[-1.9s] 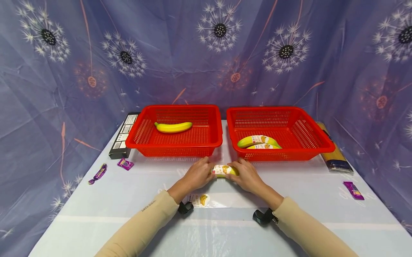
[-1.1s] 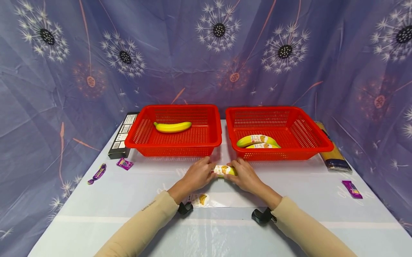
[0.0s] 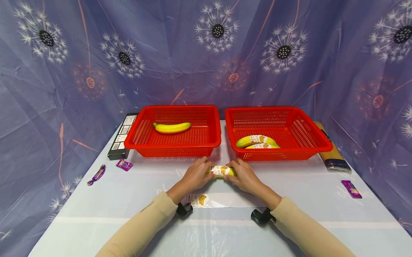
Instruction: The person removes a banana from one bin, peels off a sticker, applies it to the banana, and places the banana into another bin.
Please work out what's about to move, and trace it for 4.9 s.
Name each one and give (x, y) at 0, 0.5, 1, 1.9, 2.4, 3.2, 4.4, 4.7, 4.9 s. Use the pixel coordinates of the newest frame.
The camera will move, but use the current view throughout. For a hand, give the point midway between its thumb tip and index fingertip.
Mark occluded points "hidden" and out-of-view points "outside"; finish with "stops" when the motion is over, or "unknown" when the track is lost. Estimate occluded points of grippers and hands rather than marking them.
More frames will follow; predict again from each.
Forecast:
yellow banana with label: (221, 171) (220, 171) (220, 171) (220, 171) (219, 172) (220, 173) (262, 129) (262, 129) (262, 135)
left hand: (215, 173) (218, 174) (218, 173) (212, 173) (204, 176) (204, 177) (244, 134) (248, 134) (251, 137)
right hand: (226, 174) (226, 174) (226, 174) (226, 175) (226, 175) (277, 154) (280, 153) stops

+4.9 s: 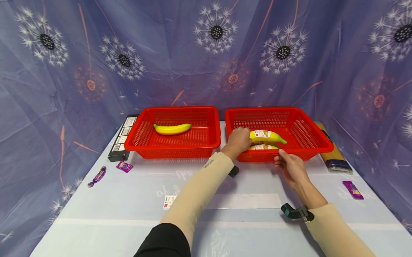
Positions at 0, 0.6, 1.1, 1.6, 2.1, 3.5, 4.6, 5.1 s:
yellow banana: (173, 130) (173, 130) (173, 130) (173, 130) (173, 130) (177, 120) (187, 173) (204, 172)
left hand: (250, 138) (251, 139) (221, 128) (176, 119) (170, 116) (170, 124) (177, 178) (196, 180)
right hand: (281, 154) (276, 156) (234, 163) (217, 141) (214, 137) (214, 146) (214, 142) (214, 140)

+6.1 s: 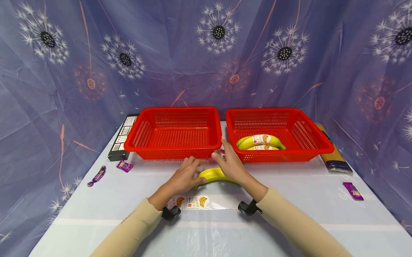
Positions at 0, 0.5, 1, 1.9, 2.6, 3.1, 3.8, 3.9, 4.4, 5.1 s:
white sticker with banana picture: (198, 202) (198, 202) (198, 202) (198, 202) (197, 203) (197, 204) (197, 205) (199, 207) (218, 189) (221, 178)
left hand: (205, 173) (188, 190) (185, 205) (185, 206) (184, 206) (184, 206) (184, 206) (184, 206) (201, 192) (215, 182)
right hand: (217, 147) (214, 190) (202, 203) (202, 205) (201, 200) (201, 204) (202, 208) (203, 208) (222, 192) (228, 184)

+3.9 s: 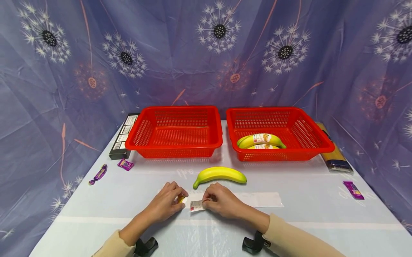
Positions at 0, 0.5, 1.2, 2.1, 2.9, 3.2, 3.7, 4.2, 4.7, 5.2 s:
white sticker with banana picture: (199, 206) (218, 188) (221, 177) (222, 170) stops
left hand: (184, 204) (201, 191) (215, 181) (214, 172) (216, 170) (218, 173) (218, 173) (218, 175) (219, 174) (214, 175)
right hand: (204, 206) (222, 191) (229, 182) (232, 172) (233, 171) (229, 173) stops

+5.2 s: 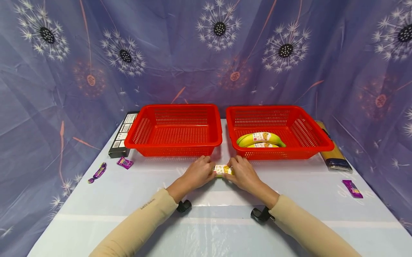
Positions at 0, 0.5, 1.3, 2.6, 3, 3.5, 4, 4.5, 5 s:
right hand: (226, 174) (228, 174) (229, 174) (229, 174) (229, 174) (229, 174) (260, 165) (285, 151) (286, 152)

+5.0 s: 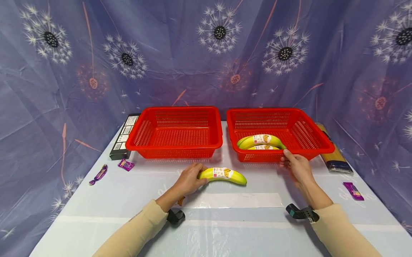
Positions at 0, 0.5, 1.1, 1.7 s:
yellow banana: (221, 174) (241, 148) (270, 130) (266, 141)
white sticker with banana picture: (223, 173) (241, 146) (270, 129) (269, 140)
left hand: (208, 177) (224, 153) (255, 134) (256, 145)

